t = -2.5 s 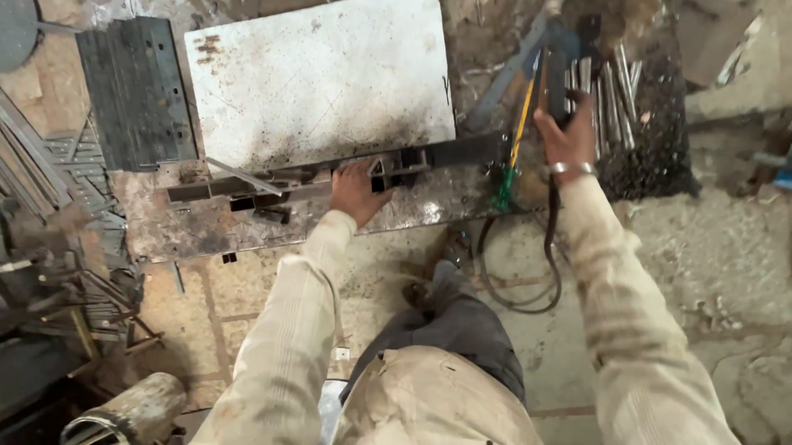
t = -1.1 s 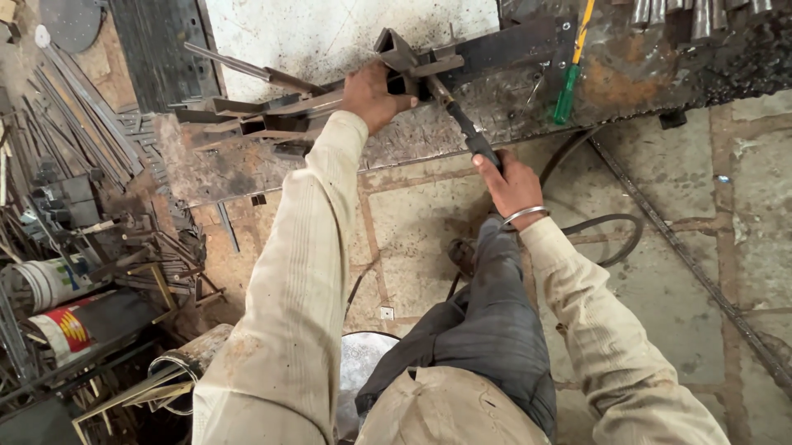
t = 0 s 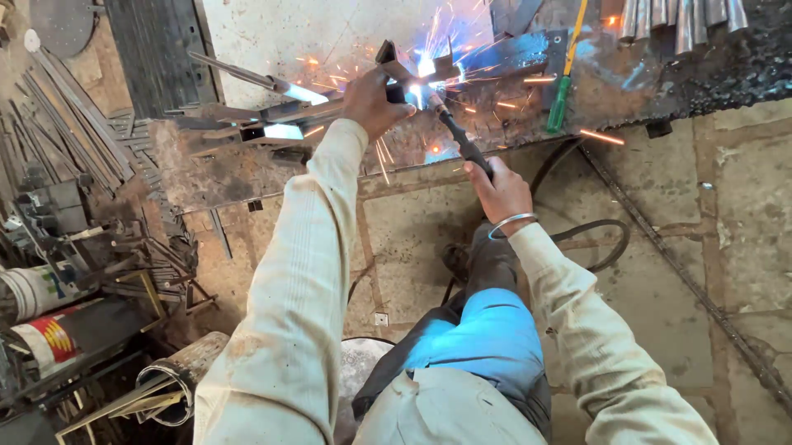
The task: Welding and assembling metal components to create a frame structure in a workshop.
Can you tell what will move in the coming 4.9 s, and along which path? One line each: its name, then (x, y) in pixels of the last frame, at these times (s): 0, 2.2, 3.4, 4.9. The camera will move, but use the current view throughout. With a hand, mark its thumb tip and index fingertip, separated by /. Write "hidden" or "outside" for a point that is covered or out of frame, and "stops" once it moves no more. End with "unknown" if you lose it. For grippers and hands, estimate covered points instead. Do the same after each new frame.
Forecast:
black MIG welding torch with hose: (464, 141) hidden (360, 7) (362, 7)
left hand: (410, 109)/(403, 83) (381, 130)/(396, 148) (385, 98)/(397, 101) (383, 90)/(399, 99)

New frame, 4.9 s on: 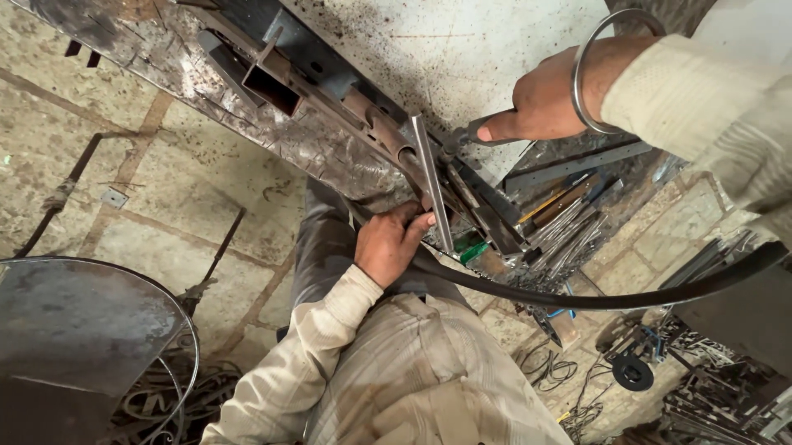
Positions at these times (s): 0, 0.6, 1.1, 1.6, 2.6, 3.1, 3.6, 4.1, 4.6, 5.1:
black MIG welding torch with hose: (493, 129) (489, 133) (485, 128) (482, 139) (501, 130) (509, 131) (526, 132) (538, 133) (536, 135) (532, 141)
left hand: (434, 217)/(423, 214) (428, 220)/(422, 216) (425, 222)/(423, 217) (425, 221)/(420, 220) (427, 216)/(417, 213) (426, 218)/(416, 211) (421, 213)/(403, 218) (411, 210)/(395, 204) (412, 208)/(396, 199) (403, 208)/(391, 207)
right hand: (485, 131)/(562, 130) (471, 138)/(539, 134) (476, 135)/(547, 128) (471, 145)/(535, 133) (491, 133)/(555, 135) (504, 129)/(583, 145) (519, 128)/(589, 151) (535, 131)/(586, 156) (535, 133)/(570, 159) (538, 137)/(554, 162)

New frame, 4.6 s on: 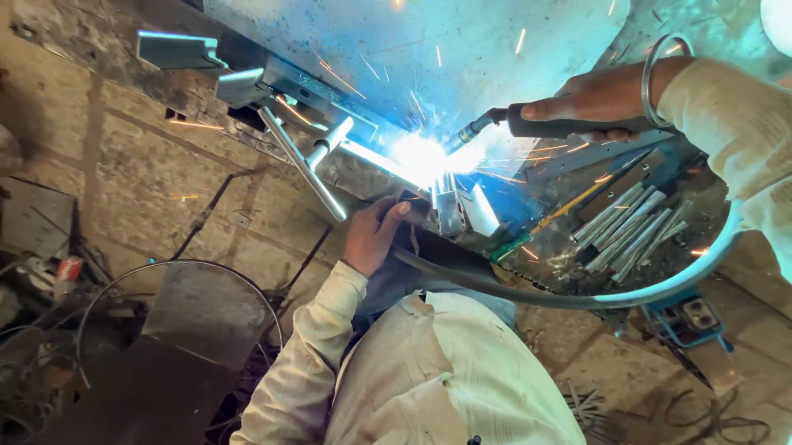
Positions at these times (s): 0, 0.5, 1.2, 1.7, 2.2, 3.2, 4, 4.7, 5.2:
black MIG welding torch with hose: (530, 120) (536, 126) (534, 129) (532, 130) (529, 133) (517, 147) (513, 154) (511, 158) (514, 152)
left hand: (405, 206)/(400, 199) (397, 206)/(398, 207) (386, 206)/(382, 202) (383, 189)/(382, 188) (376, 184)/(372, 203) (365, 179)/(362, 199) (363, 179)/(364, 194) (362, 178)/(361, 195) (364, 177)/(366, 186)
right hand: (523, 118)/(582, 140) (535, 122)/(575, 147) (536, 126)/(579, 150) (539, 128)/(559, 156) (537, 131)/(560, 161) (530, 150)/(540, 167) (526, 158)/(524, 171) (520, 163)/(521, 178) (527, 159)/(526, 175)

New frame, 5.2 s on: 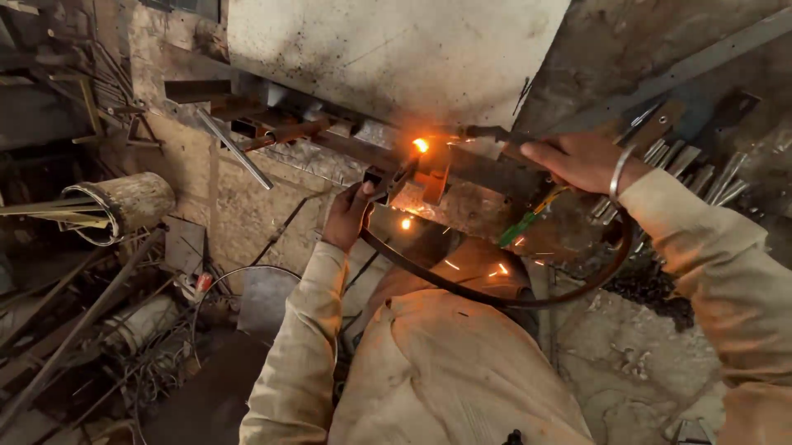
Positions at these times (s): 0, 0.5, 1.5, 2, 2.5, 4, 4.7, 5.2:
black MIG welding torch with hose: (520, 146) (509, 165) (510, 172) (515, 165) (661, 222) (421, 245) stops
left hand: (368, 184)/(378, 192) (370, 183)/(376, 198) (370, 184)/(372, 203) (371, 184)/(371, 207) (356, 204)/(363, 204) (413, 230)/(383, 189) (410, 213)/(402, 183) (411, 230)/(395, 186)
right hand: (527, 151)/(544, 168) (518, 172)/(535, 176) (516, 179)/(532, 185) (524, 172)/(547, 190) (678, 234)/(632, 232) (429, 254)/(412, 258) stops

